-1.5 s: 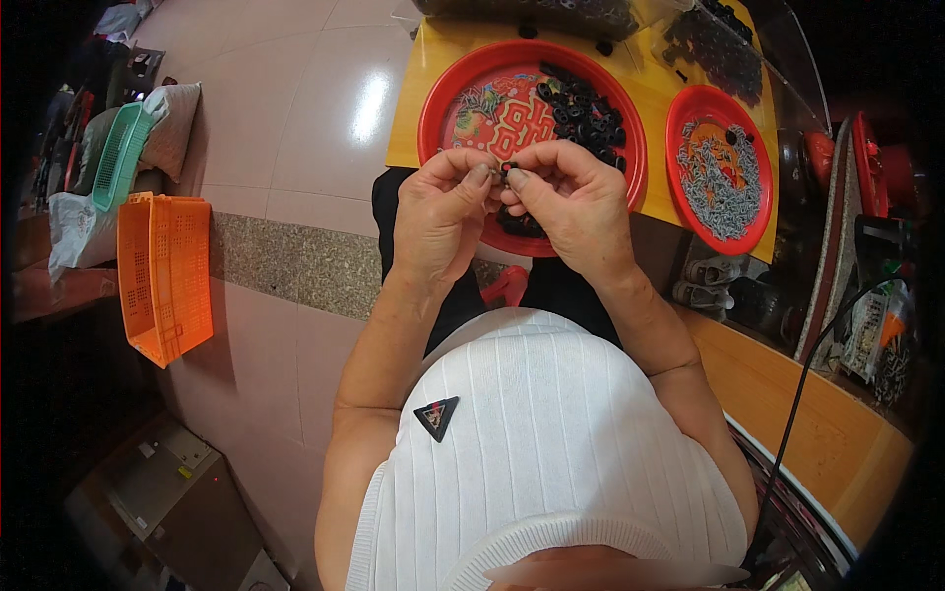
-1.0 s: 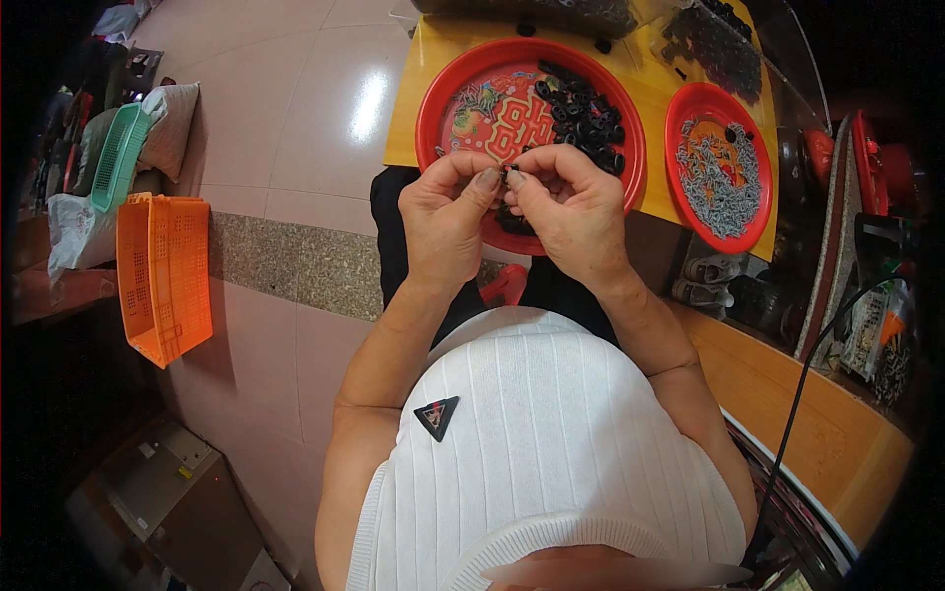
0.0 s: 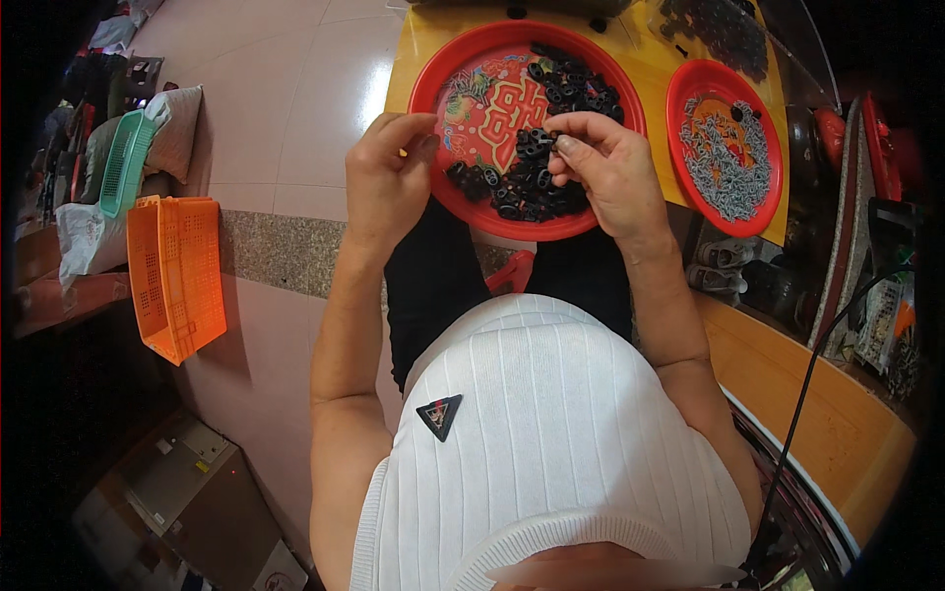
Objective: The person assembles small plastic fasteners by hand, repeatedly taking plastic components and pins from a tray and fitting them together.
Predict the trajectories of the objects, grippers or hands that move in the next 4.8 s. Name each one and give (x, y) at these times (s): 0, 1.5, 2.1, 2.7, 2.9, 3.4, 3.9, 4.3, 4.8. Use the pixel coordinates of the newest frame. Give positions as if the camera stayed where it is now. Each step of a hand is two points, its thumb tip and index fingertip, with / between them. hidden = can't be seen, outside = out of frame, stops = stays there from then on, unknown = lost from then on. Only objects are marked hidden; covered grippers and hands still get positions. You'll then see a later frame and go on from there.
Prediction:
small black plastic insert: (552, 139) (538, 146) (525, 159) (522, 161) (518, 163) (514, 165) hidden hidden hidden
black plastic oval fastener housing: hidden (496, 161) (499, 169) (504, 170) (506, 171) (505, 167) (516, 174) (510, 173) (511, 154)
left hand: (439, 141)/(438, 121) (492, 174)/(494, 140) (498, 183)/(497, 148) (507, 185)/(503, 150) (510, 187)/(506, 152) (503, 177)/(505, 146) (512, 182)/(517, 152) (511, 182)/(516, 152) (509, 166)/(505, 130)
right hand: (562, 137)/(551, 128) (552, 143)/(542, 145) (531, 160)/(526, 164) (528, 162)/(520, 165) (523, 162)/(519, 167) (524, 164)/(517, 161) (529, 169)/(524, 168) (518, 168)/(514, 169) (532, 149)/(518, 158)

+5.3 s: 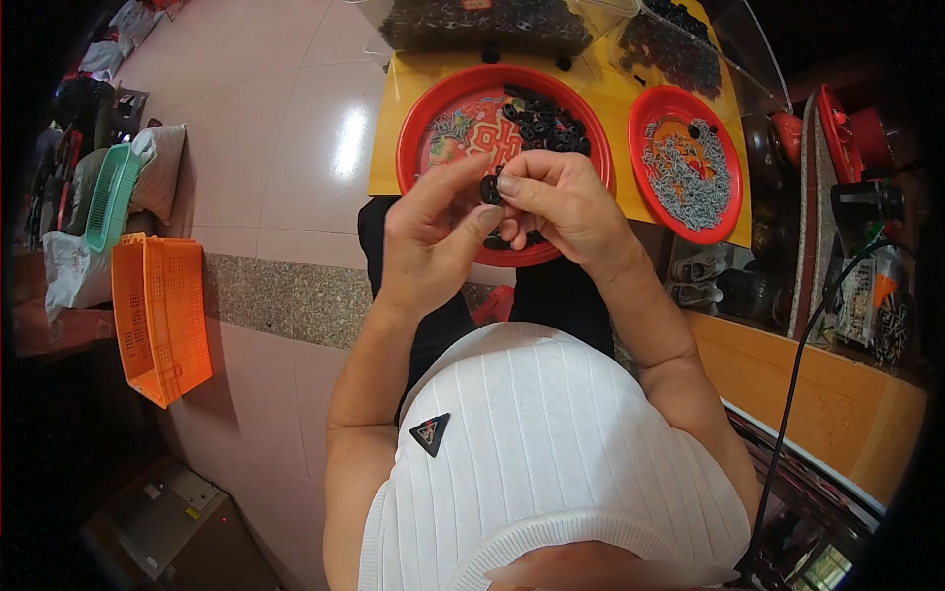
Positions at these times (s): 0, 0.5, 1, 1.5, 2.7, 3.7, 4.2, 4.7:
black plastic oval fastener housing: (492, 189) (494, 211) (494, 209) (487, 199) (485, 191) hidden hidden hidden
left hand: (493, 211)/(484, 160) (496, 230)/(493, 185) (499, 226)/(497, 187) (487, 219)/(480, 177) (485, 209)/(476, 172) (334, 556)/(334, 537) unknown
right hand: (508, 179)/(502, 194) (511, 203)/(500, 197) (505, 210)/(504, 200) (505, 195)/(494, 181) (504, 186)/(502, 171) (614, 55)/(603, 51) (548, 130)/(538, 133) (526, 153)/(521, 151)

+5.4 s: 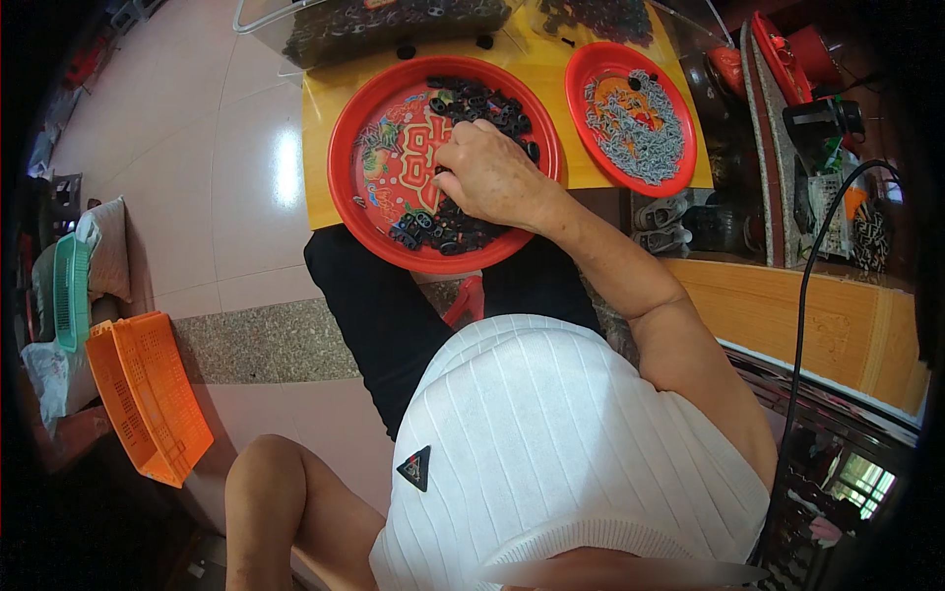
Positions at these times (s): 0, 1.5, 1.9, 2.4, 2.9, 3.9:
small black plastic insert: hidden (467, 157) (469, 174) (477, 166) (472, 161) (410, 180)
left hand: outside (393, 158)/(398, 144) (409, 154)/(404, 149) (402, 154)/(401, 144) (383, 153)/(381, 147) (398, 176)/(379, 158)
right hand: (446, 175)/(451, 167) (478, 157)/(472, 159) (476, 176)/(470, 169) (482, 172)/(473, 162) (476, 168)/(469, 160) (428, 171)/(410, 163)

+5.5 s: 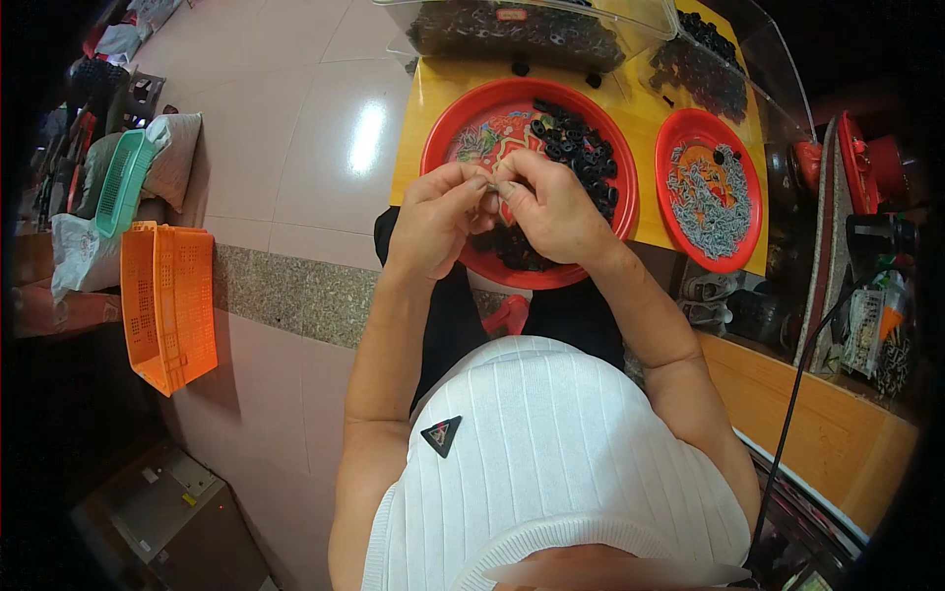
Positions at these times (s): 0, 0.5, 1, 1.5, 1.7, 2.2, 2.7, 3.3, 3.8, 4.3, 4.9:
small black plastic insert: (495, 186) (504, 184) (514, 182) (527, 218) (525, 225) (523, 228) (525, 232) (539, 221) (574, 201) (595, 196) (547, 202)
small metal pin: (489, 183) (498, 182) (495, 202) (515, 223) (518, 226) (518, 229) hidden hidden hidden hidden hidden
left hand: (480, 178)/(490, 182) (492, 187)/(493, 189) (482, 203)/(484, 199) (505, 223)/(508, 221) (505, 227)/(510, 225) (510, 228)/(512, 224) (517, 238)/(517, 233) (528, 225)/(534, 217) (539, 180)/(539, 169) (523, 140)/(532, 126) (523, 202)/(518, 183)
right hand: (506, 183)/(509, 185) (503, 181)/(505, 190) (517, 181)/(504, 174) (533, 221)/(534, 214) (533, 227)/(535, 219) (530, 233)/(533, 219) (530, 239)/(533, 229) (547, 222)/(542, 212) (577, 209)/(579, 197) (601, 198)/(595, 186) (562, 202)/(550, 191)

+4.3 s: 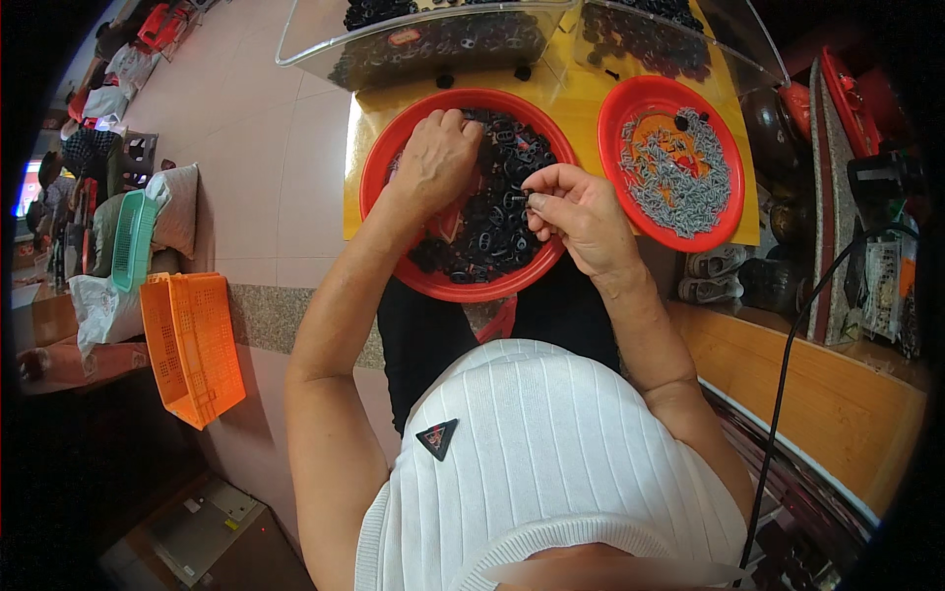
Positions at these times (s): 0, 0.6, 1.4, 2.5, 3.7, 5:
small black plastic insert: (527, 197) (468, 216) (447, 233) (446, 244) hidden hidden
black plastic oval fastener housing: hidden (454, 214) (420, 246) (436, 251) (440, 256) hidden
left hand: (462, 151)/(467, 135) (447, 219)/(441, 201) (425, 259)/(416, 228) (439, 266)/(432, 237) (449, 268)/(443, 240) (411, 249)/(403, 231)
right hand: (534, 198)/(526, 186) (481, 213)/(469, 204) (452, 238)/(452, 225) (451, 247)/(450, 236) (446, 254)/(451, 249) (530, 76)/(520, 74)

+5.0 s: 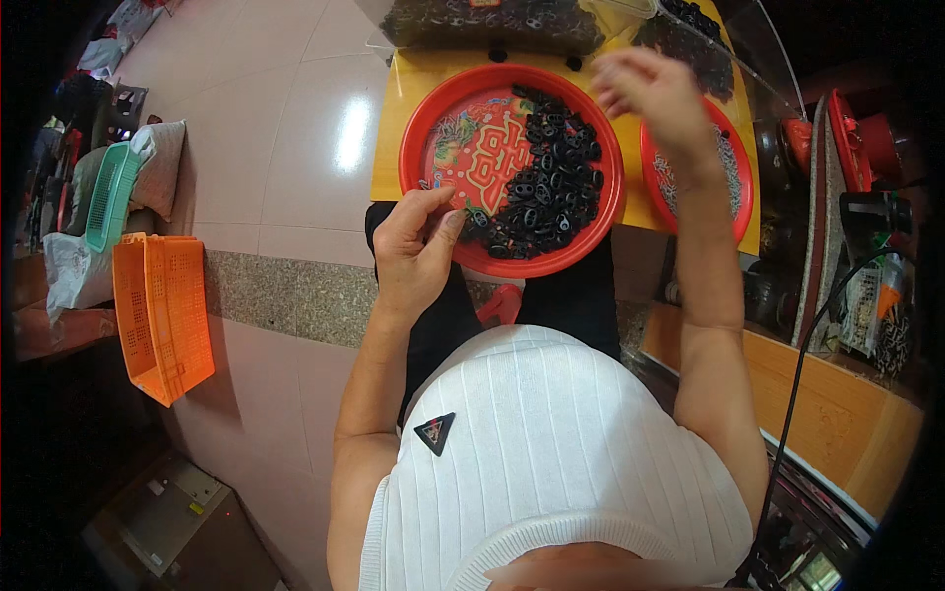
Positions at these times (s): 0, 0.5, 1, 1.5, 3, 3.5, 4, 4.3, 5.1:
small black plastic insert: hidden hidden (533, 140) (536, 167) (486, 176) (487, 169) (503, 150) (514, 174) (507, 198)
small metal pin: hidden hidden hidden hidden hidden hidden (469, 165) (481, 184) (492, 199)
left hand: (457, 215)/(451, 194) (461, 196)/(455, 178) (480, 119)/(478, 110) (480, 122)/(478, 118) (480, 178)/(475, 171) (479, 170)/(476, 168) (460, 162)/(463, 164) (470, 184)/(473, 179) (481, 194)/(489, 195)
right hand: (607, 69)/(593, 64) (543, 117)/(534, 110) (549, 141)/(551, 132) (541, 170)/(541, 168) (489, 173)/(483, 171) (490, 171)/(492, 174) (505, 152)/(499, 149) (519, 175)/(504, 160) (511, 204)/(504, 195)

